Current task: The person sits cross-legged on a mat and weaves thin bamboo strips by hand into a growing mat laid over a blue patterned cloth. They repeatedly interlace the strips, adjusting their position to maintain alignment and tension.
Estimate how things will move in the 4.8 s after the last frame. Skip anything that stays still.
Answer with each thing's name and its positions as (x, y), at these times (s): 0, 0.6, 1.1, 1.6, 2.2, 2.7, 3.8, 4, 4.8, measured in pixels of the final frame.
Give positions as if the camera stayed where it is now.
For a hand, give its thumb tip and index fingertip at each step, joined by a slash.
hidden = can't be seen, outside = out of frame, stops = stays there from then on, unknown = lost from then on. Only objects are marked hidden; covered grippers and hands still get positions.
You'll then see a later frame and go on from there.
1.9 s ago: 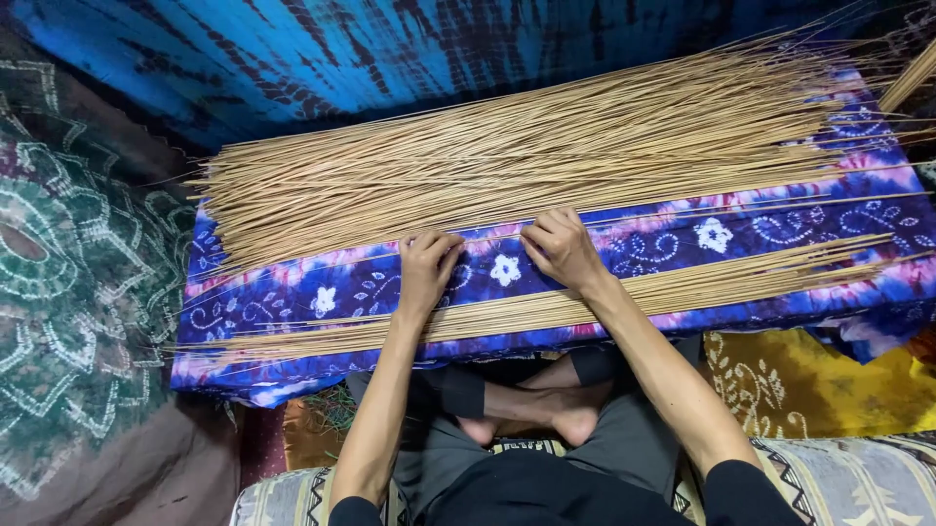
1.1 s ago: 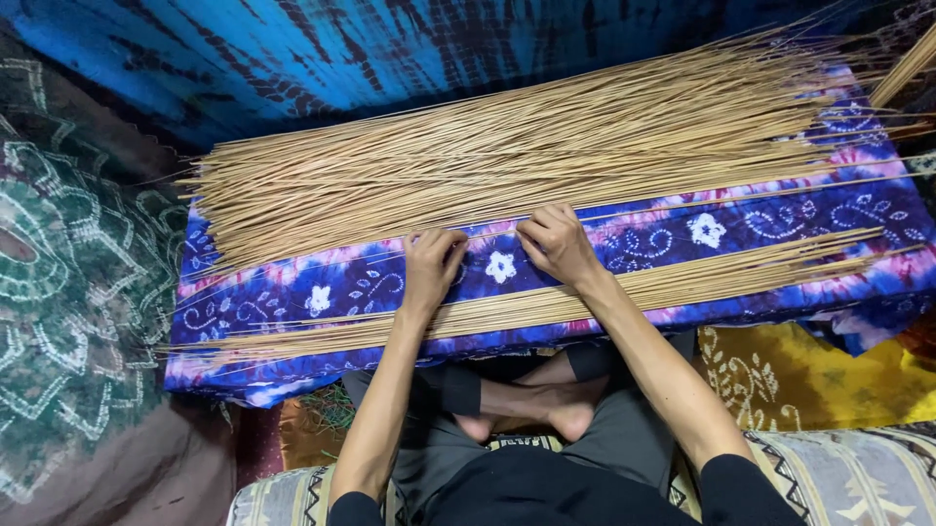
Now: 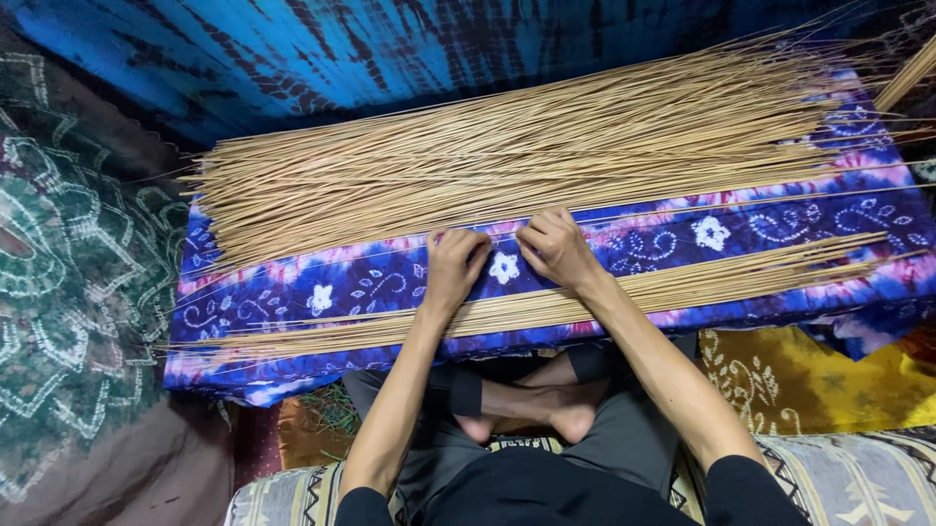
right hand: (519, 239)/(522, 241) (536, 219)/(537, 224) (537, 235)/(531, 225) (529, 227)/(530, 228) stops

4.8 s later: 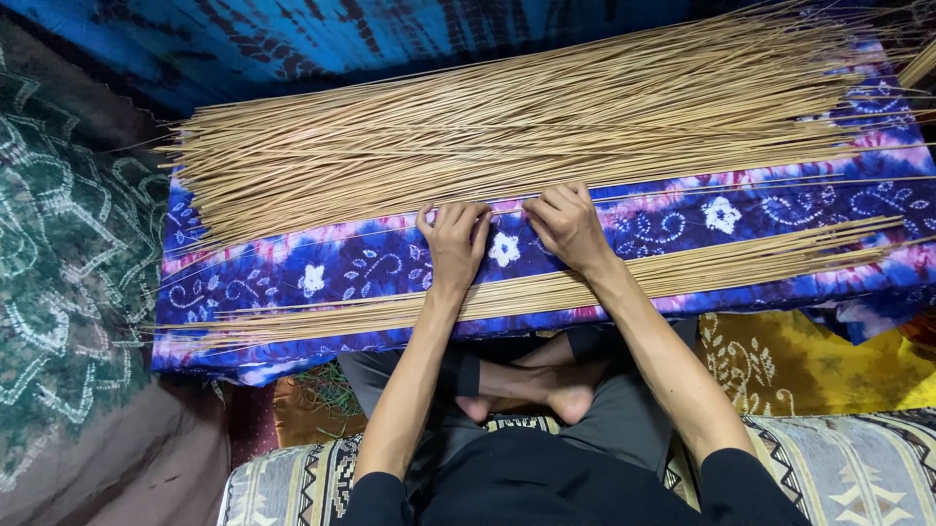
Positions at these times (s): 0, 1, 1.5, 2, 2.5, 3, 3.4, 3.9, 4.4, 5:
left hand: (490, 215)/(490, 210) (497, 222)/(500, 217) (499, 223)/(502, 218) (501, 224)/(504, 219) (496, 220)/(500, 216) (496, 220)/(498, 216) (501, 222)/(501, 219) stops

